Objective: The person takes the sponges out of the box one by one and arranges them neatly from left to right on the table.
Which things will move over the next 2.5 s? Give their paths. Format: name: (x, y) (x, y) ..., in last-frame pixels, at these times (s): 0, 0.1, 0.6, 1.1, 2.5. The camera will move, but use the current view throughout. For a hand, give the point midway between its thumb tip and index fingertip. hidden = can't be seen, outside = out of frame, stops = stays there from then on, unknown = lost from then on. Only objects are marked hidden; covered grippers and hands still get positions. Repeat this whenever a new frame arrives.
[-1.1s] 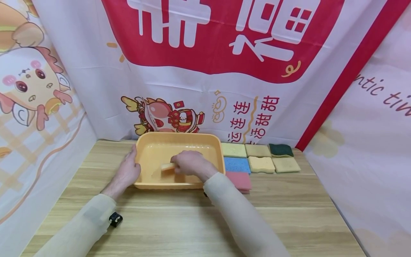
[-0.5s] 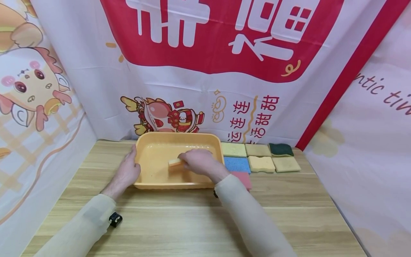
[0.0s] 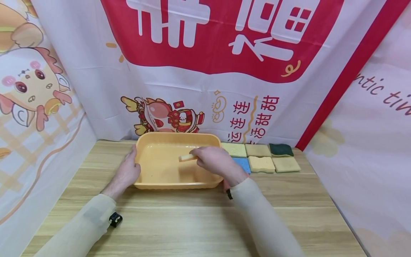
pale yellow sponge: (187, 158) (191, 157) (208, 155) (227, 156) (262, 173)
right hand: (192, 158) (195, 157) (213, 154) (231, 157) (265, 177)

